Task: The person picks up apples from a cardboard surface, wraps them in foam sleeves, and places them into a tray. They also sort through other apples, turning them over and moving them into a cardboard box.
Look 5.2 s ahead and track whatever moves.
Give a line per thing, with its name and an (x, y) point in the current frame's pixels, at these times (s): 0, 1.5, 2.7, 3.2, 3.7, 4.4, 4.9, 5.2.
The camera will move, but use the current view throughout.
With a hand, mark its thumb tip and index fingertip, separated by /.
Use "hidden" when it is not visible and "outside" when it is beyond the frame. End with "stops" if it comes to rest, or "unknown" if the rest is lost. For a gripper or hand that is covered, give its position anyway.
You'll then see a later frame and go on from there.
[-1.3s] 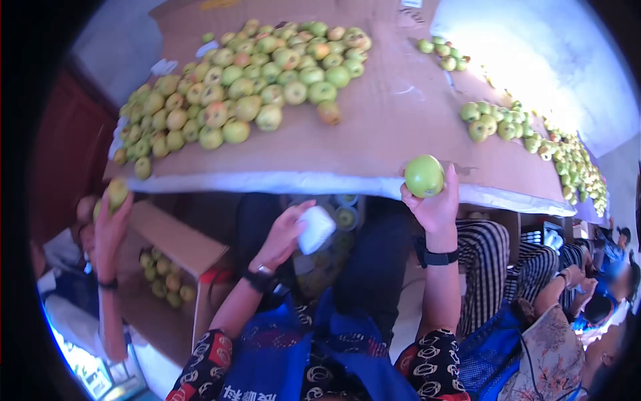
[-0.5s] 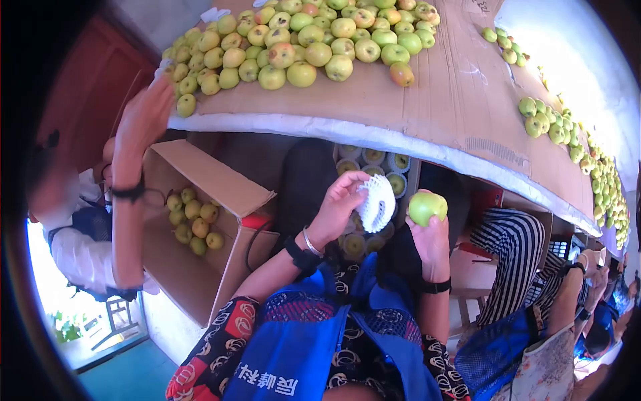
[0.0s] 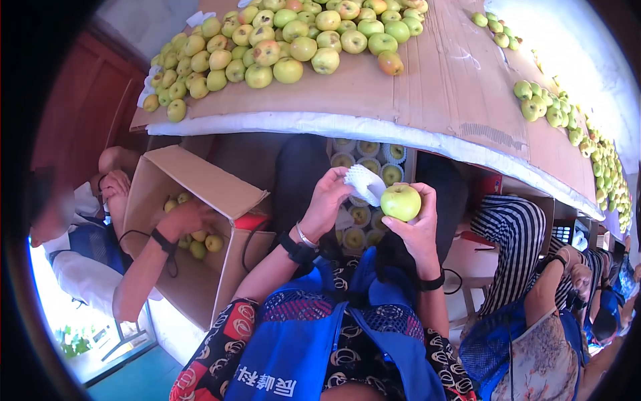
green apple: (401, 203) (391, 193) (378, 195) (369, 194) (356, 199) (351, 190) (350, 189) (353, 195)
white foam net sleeve: (366, 184) (365, 193) (368, 193) (364, 188) (357, 196) (352, 188) (350, 189) (353, 195)
left hand: (350, 184)/(350, 173) (356, 187)/(372, 177) (365, 199)/(369, 181) (366, 193)/(369, 178) (352, 188)/(358, 183) (352, 190)/(352, 178) (350, 188)/(351, 177) (353, 194)/(353, 181)
right hand: (384, 219)/(406, 184) (391, 208)/(405, 178) (373, 209)/(387, 186) (364, 208)/(384, 181) (359, 195)/(364, 183) (356, 184)/(359, 177) (366, 181)/(372, 176) (362, 178)/(355, 177)

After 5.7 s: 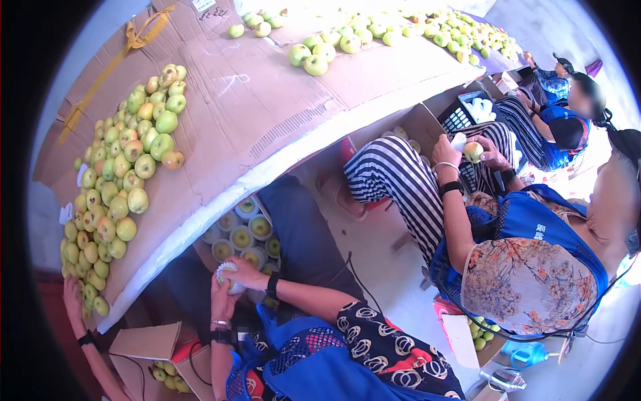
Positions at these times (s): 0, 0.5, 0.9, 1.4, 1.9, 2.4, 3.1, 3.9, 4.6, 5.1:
green apple: (230, 277) (227, 275) (229, 260) (225, 282) (224, 283) (224, 284) (226, 284) (238, 268) (265, 247) (266, 245)
white foam net sleeve: (229, 276) (226, 274) (229, 262) (225, 284) (224, 285) (225, 285) (224, 286) (237, 271) (264, 249) (265, 246)
left hand: (226, 278)/(223, 267) (225, 276)/(223, 265) (202, 275)/(212, 264) (208, 275)/(220, 264) (209, 278)/(220, 266) (207, 279)/(221, 266) (213, 276)/(220, 270) (220, 269)/(234, 269) (224, 269)/(234, 265) (227, 270)/(235, 266)
right hand: (222, 273)/(226, 261) (222, 271)/(224, 257) (230, 242)/(221, 250) (221, 268)/(219, 267) (224, 260)/(218, 257) (224, 263)/(222, 263) (227, 306)/(212, 269) (238, 280)/(237, 257) (260, 259)/(267, 235) (263, 257)/(267, 233)

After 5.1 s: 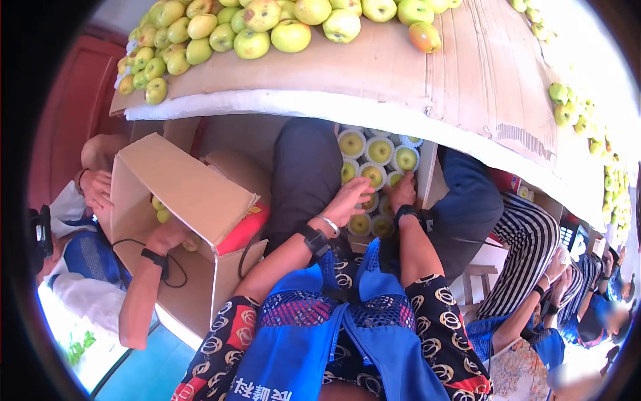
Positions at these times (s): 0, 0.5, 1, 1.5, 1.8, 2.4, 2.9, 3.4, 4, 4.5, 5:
white foam net sleeve: hidden (353, 222) (356, 208) (360, 195) (368, 210) (360, 217) (356, 224) (353, 220) (361, 222) (373, 213) (349, 216)
left hand: (366, 181)/(370, 181) (328, 151)/(335, 142) (411, 214)/(415, 213) (293, 204)/(298, 196) (292, 254)/(296, 246) (342, 204)/(347, 191) (346, 214)/(353, 201) (353, 204)/(352, 195) (358, 223)/(345, 220) (353, 210)/(347, 206) (340, 197)/(344, 195)
right hand: (384, 188)/(407, 174) (385, 190)/(404, 171) (345, 215)/(344, 203) (361, 191)/(359, 184) (382, 194)/(364, 180) (359, 218)/(351, 205) (351, 215)/(346, 195) (372, 206)/(375, 194) (360, 212)/(358, 211) (395, 195)/(389, 191) (380, 201)/(379, 196)

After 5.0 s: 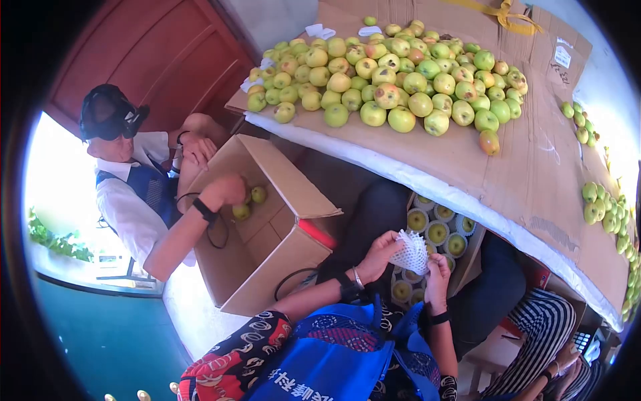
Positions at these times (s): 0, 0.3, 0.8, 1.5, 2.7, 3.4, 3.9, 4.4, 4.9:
white foam net sleeve: (411, 252) (417, 261) (427, 250) (421, 254) (430, 257) (416, 264) (377, 217) (394, 226) (394, 229)
left hand: (404, 245)/(407, 244) (411, 258)/(409, 255) (406, 260)/(409, 254) (410, 255)/(413, 249) (422, 279)/(422, 232) (416, 284)/(420, 282) (397, 237)/(397, 243) (397, 253)/(394, 256) (396, 257)/(395, 259)
right hand: (430, 261)/(430, 257) (430, 259)/(432, 248) (444, 257)/(438, 246) (440, 256)/(431, 251) (423, 258)/(431, 248) (426, 238)/(424, 247) (370, 173)/(375, 166) (381, 108)/(374, 81) (384, 108)/(385, 76)

